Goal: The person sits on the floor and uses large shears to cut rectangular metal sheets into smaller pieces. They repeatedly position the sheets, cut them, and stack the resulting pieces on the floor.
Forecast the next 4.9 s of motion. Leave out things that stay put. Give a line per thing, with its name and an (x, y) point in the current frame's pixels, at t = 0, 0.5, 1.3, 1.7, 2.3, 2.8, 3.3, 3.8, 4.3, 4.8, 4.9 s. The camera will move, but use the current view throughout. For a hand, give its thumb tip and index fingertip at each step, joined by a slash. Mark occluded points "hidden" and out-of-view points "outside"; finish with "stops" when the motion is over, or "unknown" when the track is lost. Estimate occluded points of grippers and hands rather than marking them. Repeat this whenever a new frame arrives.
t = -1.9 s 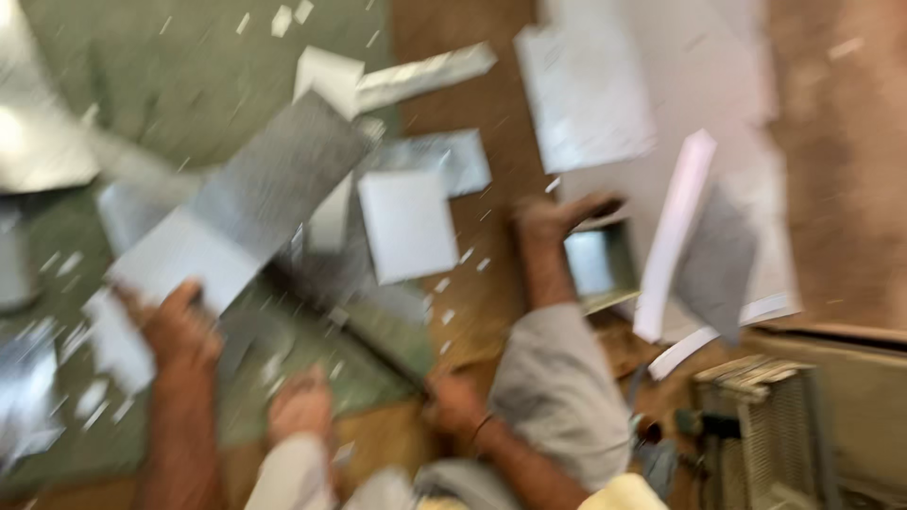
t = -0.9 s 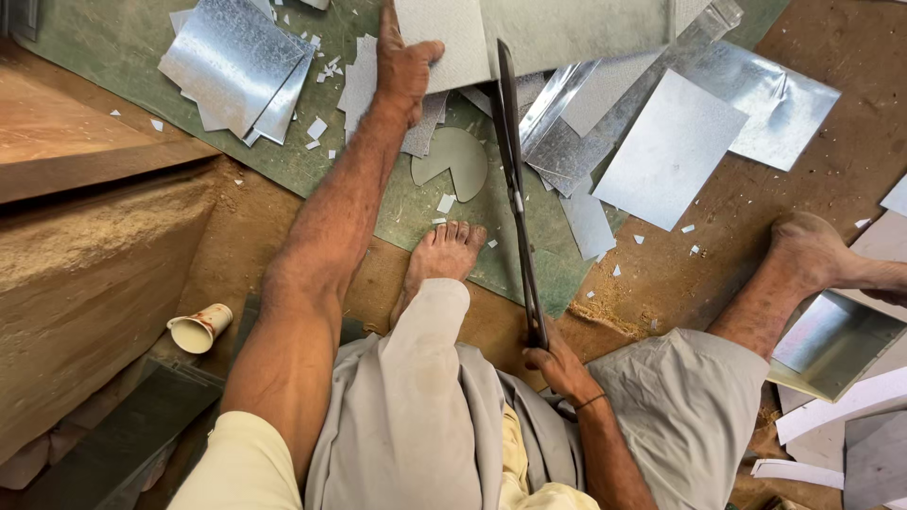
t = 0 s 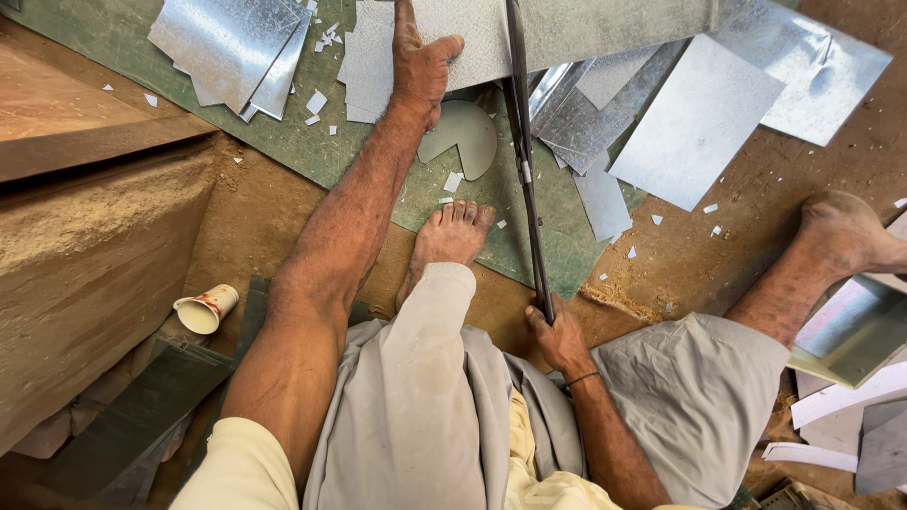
large metal shears: (526, 170) (525, 169) (526, 177) (521, 184) (521, 184) (521, 184) (521, 184) (517, 194) (521, 187) (527, 175) (529, 175)
textured light grey metal square: (468, 37) (463, 36) (467, 73) (405, 76) (397, 66) (518, 130) (536, 135) (475, 65) (430, 8) (421, 19) (423, 15)
dull grey metal strip: (616, 27) (605, 27) (609, 46) (611, 36) (694, 44) (641, 132) (643, 133) (578, 21) outside outside outside
smooth galvanized metal square: hidden hidden hidden hidden (450, 61) (307, 76) stops
left hand: (460, 49)/outside (457, 49)/outside (464, 92)/(428, 24) (387, 74)/(380, 40) (371, 62)/(359, 58) (481, 131)/(474, 85) (492, 143)/(492, 89) (438, 92)/(425, 45) (392, 21)/outside (387, 27)/outside (388, 17)/outside
right hand: (529, 310)/(538, 305) (539, 298)/(547, 302) (527, 297)/(544, 303) (614, 173)/(664, 157) (775, 96)/(787, 87) (715, 183)/(739, 169) (704, 178)/(726, 166) (525, 301)/(556, 271) (548, 331)/(563, 330) (552, 335)/(551, 307) (554, 334)/(553, 305)

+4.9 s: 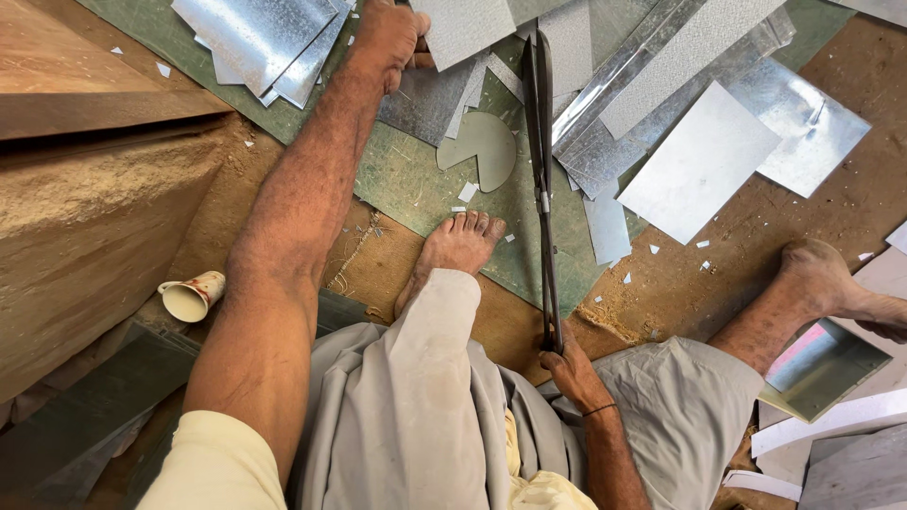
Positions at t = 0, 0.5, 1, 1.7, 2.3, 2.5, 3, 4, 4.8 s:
large metal shears: (544, 198) (542, 193) (544, 195) (539, 187) (539, 178) (547, 174) (547, 174) (547, 174) (599, 239)
textured light grey metal square: (465, 24) (486, 59) (489, 68) (488, 91) (450, 77) (423, 69) (485, 87) (569, 178) (553, 83)
dull grey metal strip: (539, 9) (593, 50) (598, 65) (594, 83) (613, 61) (613, 61) (631, 57) (634, 184) (613, 62)
left hand: (431, 20)/outside (451, 70)/(430, 7) (452, 70)/(432, 15) (456, 103)/(442, 47) (418, 83)/(422, 60) (391, 75)/(387, 45) (446, 98)/(446, 68) (532, 176)/(531, 126) unknown
right hand: (543, 356)/(545, 326) (545, 351)/(556, 310) (547, 323)/(556, 322) (538, 311)/(550, 318) (538, 313)/(567, 315) (593, 224)/(623, 213) (683, 96)/(680, 92) (642, 231)/(638, 222) (617, 394)/(618, 392)

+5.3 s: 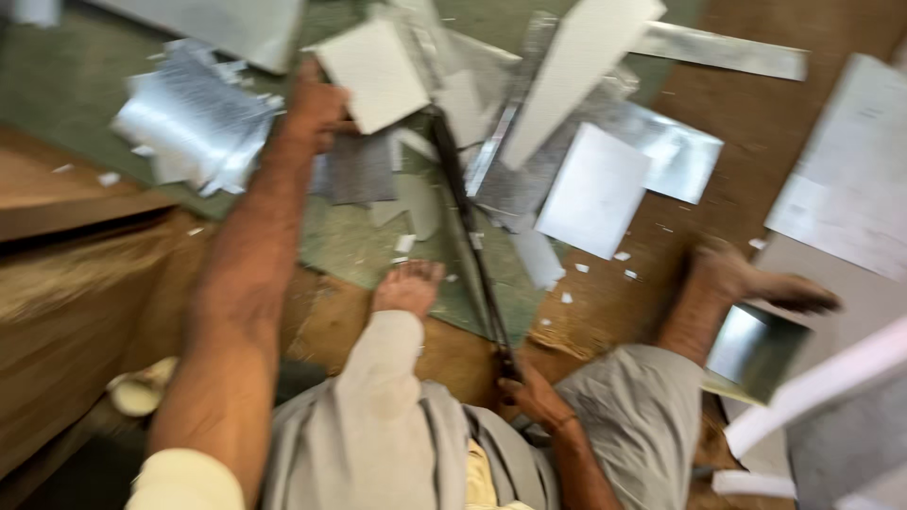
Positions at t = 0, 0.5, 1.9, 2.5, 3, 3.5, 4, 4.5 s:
large metal shears: (472, 234) (463, 217) (461, 210) (454, 195) (453, 204) stops
textured light grey metal square: (373, 75) (402, 100) (408, 127) (338, 115) (341, 97) (312, 88) (384, 150) (450, 188)
dull grey metal strip: (414, 50) (449, 84) (454, 112) (383, 113) (347, 109) stops
long shiny metal sheet with creased end: (500, 101) (500, 101) (500, 101) (500, 101) (500, 101) (500, 101) (594, 141) (611, 206)
left hand: (343, 92)/(331, 50) (373, 105)/(369, 77) (382, 135)/(379, 111) (305, 118)/(295, 88) (386, 149)/(319, 91) (341, 144)/(288, 89) (381, 203)/(374, 147) (423, 253)/(430, 182)
right hand: (499, 383)/(499, 363) (481, 369)/(482, 346) (478, 325)/(491, 336) (484, 325)/(507, 324) (497, 250)/(509, 247) (511, 235)/(523, 228) (522, 204)/(533, 209) (529, 291)/(535, 262)

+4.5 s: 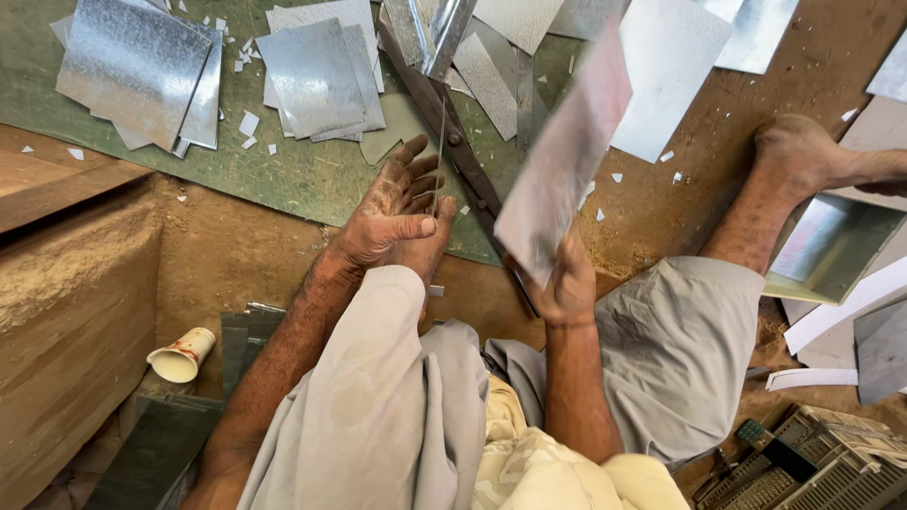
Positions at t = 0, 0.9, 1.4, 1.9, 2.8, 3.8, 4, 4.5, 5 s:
textured light grey metal square: (441, 142) (509, 159) (497, 148) (485, 152) (487, 163) outside hidden hidden (543, 193)
long shiny metal sheet with creased end: (567, 149) (461, 313) (262, 350) (421, 285) hidden hidden hidden hidden hidden
left hand: (428, 224)/(420, 140) (495, 205)/(467, 143) (467, 155)/(453, 99) (429, 186)/(454, 188) (463, 173)/(424, 69) unknown
right hand: (557, 234)/(559, 198) (602, 227)/(615, 211) (613, 225)/(626, 209) (611, 221)/(615, 207) (626, 242)/(661, 207) unknown

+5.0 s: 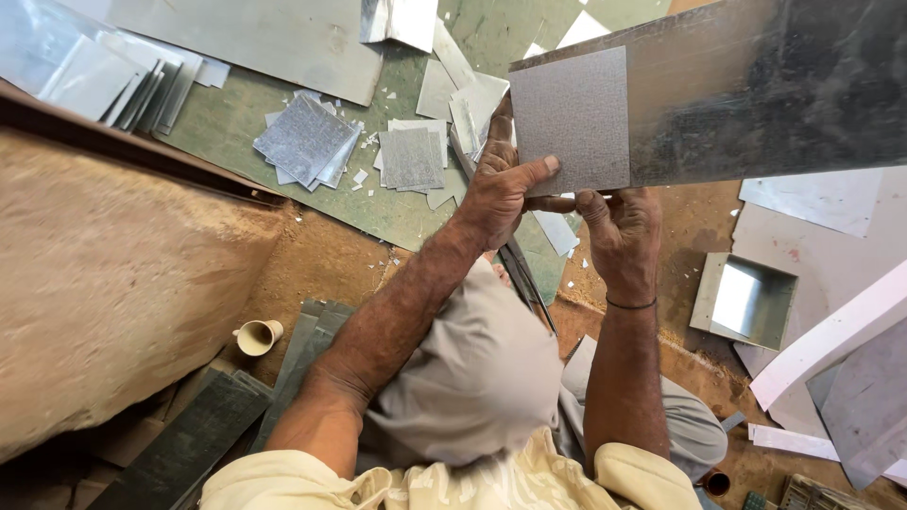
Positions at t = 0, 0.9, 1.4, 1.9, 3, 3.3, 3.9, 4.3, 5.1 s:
large metal shears: (516, 266) (508, 191) (516, 207) (510, 189) (512, 195) (509, 191) (510, 181) (519, 200) (513, 187)
textured light grey metal square: (571, 122) (451, 98) (450, 104) (457, 115) (462, 127) (461, 124) (466, 122) (451, 121) (457, 139)
long shiny metal sheet with creased end: (744, 92) (502, 14) (478, 40) (503, 36) (511, 51) (510, 41) (517, 28) (499, 44) (499, 44)
left hand: (553, 163)/(520, 81) (447, 106)/(413, 84) (435, 103)/(437, 106) (450, 122)/(430, 99) (454, 131)/(431, 114) (457, 137)/(427, 113) (464, 142)/(440, 118) (437, 126)/(441, 105) (437, 136)/(429, 143)
right hand: (577, 193)/(584, 172) (549, 291)/(557, 282) (545, 302)/(546, 303) (542, 292)/(535, 282) (540, 283)/(545, 292) (537, 286)/(540, 290) (534, 275)/(547, 284) (554, 304)/(553, 303) (556, 298)/(552, 289)

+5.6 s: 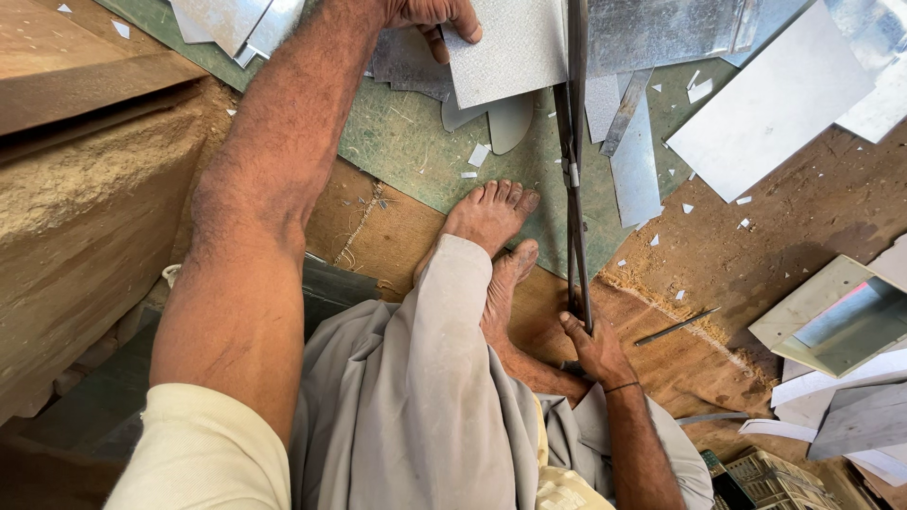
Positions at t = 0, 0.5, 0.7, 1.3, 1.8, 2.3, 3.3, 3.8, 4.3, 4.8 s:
large metal shears: (572, 173) (570, 177) (570, 179) (559, 186) (579, 181) stops
textured light grey metal square: (506, 45) (504, 56) (504, 63) (494, 65) (512, 69) (586, 85) (476, 31) stops
long shiny metal sheet with creased end: (669, 31) (669, 31) (669, 31) (669, 31) (669, 31) (669, 31) outside outside (902, 206) outside
shiny metal square: hidden hidden hidden hidden hidden (436, 44) (416, 22) (449, 57) (624, 115) (672, 129)
left hand: (465, 12)/(447, 35) (473, 35)/(463, 37) (473, 42)/(456, 35) (471, 54)/(467, 34) (473, 88)/(484, 67) (401, 54)/(403, 72) (382, 49)/(391, 39) (420, 98)/(422, 68) (565, 131)/(573, 59) (608, 140)/(620, 49)
right hand: (561, 317)/(575, 299) (563, 302)/(569, 302) (566, 299)/(572, 302) (559, 299)/(571, 305) (579, 240)/(622, 209) (616, 106)/(628, 93) (718, 40)/(697, 55) (819, 79)/(903, 43) (769, 202)/(858, 157) (620, 228)/(666, 194)

